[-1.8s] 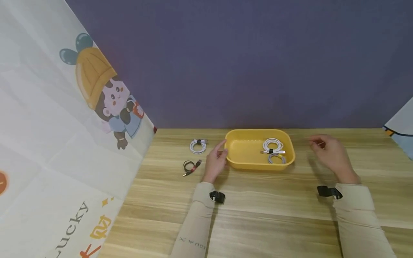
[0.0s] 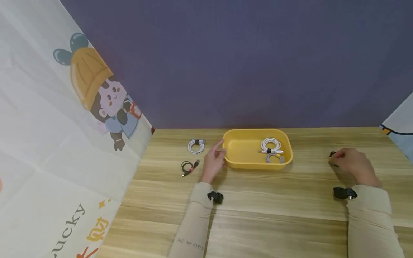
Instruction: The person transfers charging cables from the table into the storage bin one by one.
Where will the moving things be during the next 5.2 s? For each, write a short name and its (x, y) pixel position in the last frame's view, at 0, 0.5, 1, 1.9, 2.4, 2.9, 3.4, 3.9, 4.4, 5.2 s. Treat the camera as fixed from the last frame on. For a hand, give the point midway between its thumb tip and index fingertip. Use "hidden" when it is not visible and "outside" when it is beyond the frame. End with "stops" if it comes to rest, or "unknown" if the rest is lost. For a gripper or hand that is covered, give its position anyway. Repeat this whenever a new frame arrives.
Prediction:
black coiled cable with yellow tie: (336, 159) (336, 158) (335, 157) (333, 151) (332, 149) (327, 146) (324, 145) (322, 144) (318, 142) (313, 142)
right hand: (338, 161) (339, 162) (339, 162) (336, 155) (334, 153) (327, 151) (322, 149) (320, 148) (315, 147) (312, 147)

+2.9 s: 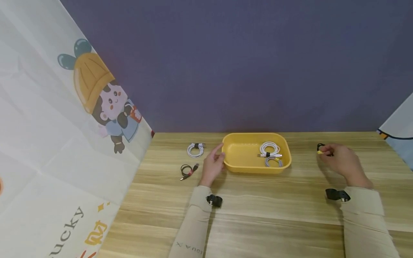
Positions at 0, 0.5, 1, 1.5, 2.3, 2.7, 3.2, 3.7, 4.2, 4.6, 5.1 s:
black coiled cable with yellow tie: (325, 150) (322, 148) (320, 147) (315, 146) (311, 145) (309, 145) (305, 144) (300, 144) (296, 145) (293, 146) (290, 146)
right hand: (325, 154) (320, 153) (318, 152) (313, 151) (310, 150) (308, 149) (305, 149) (300, 149) (297, 150) (294, 151) (291, 152)

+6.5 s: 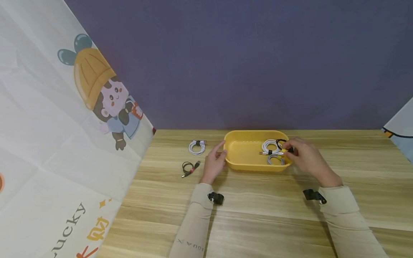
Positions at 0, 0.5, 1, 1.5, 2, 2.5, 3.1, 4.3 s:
black coiled cable with yellow tie: (285, 146) (283, 146) (279, 148) (274, 149) (271, 151) (268, 152) (263, 153) (258, 156)
right hand: (288, 151) (285, 152) (282, 153) (277, 154) (272, 156) (271, 158) (265, 158) (260, 161)

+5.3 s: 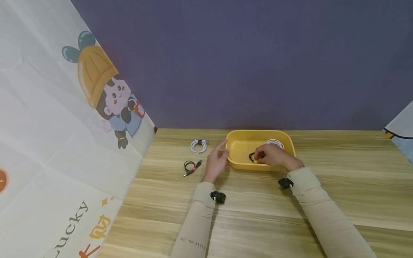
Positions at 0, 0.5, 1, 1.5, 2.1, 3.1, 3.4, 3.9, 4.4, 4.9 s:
left hand: (230, 145) (230, 145) (230, 145) (230, 145) (230, 145) (228, 144) (220, 145) (198, 149) (190, 160) (189, 165)
right hand: (258, 162) (262, 160) (284, 146) (295, 146) stops

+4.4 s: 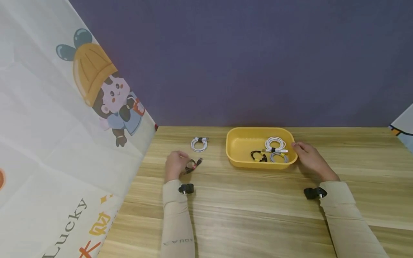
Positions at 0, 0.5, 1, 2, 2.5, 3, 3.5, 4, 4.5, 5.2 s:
black coiled cable with red tie: (192, 166) (192, 166) (192, 167) (194, 166) (198, 161) (203, 154) (207, 148) (210, 146) (211, 149) (220, 149)
left hand: (190, 159) (188, 163) (188, 164) (191, 163) (196, 157) (201, 151) (204, 146) (208, 143) (209, 145) (218, 145)

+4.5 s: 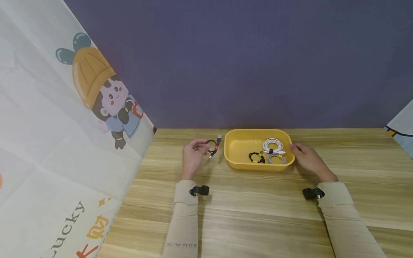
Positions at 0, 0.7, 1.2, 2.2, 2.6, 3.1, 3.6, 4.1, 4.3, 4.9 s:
black coiled cable with red tie: (213, 146) (222, 146) (226, 145) (234, 149) (237, 151) (238, 155) (239, 157) stops
left hand: (210, 143) (220, 143) (224, 142) (231, 144) (234, 147) (239, 149) (242, 152) stops

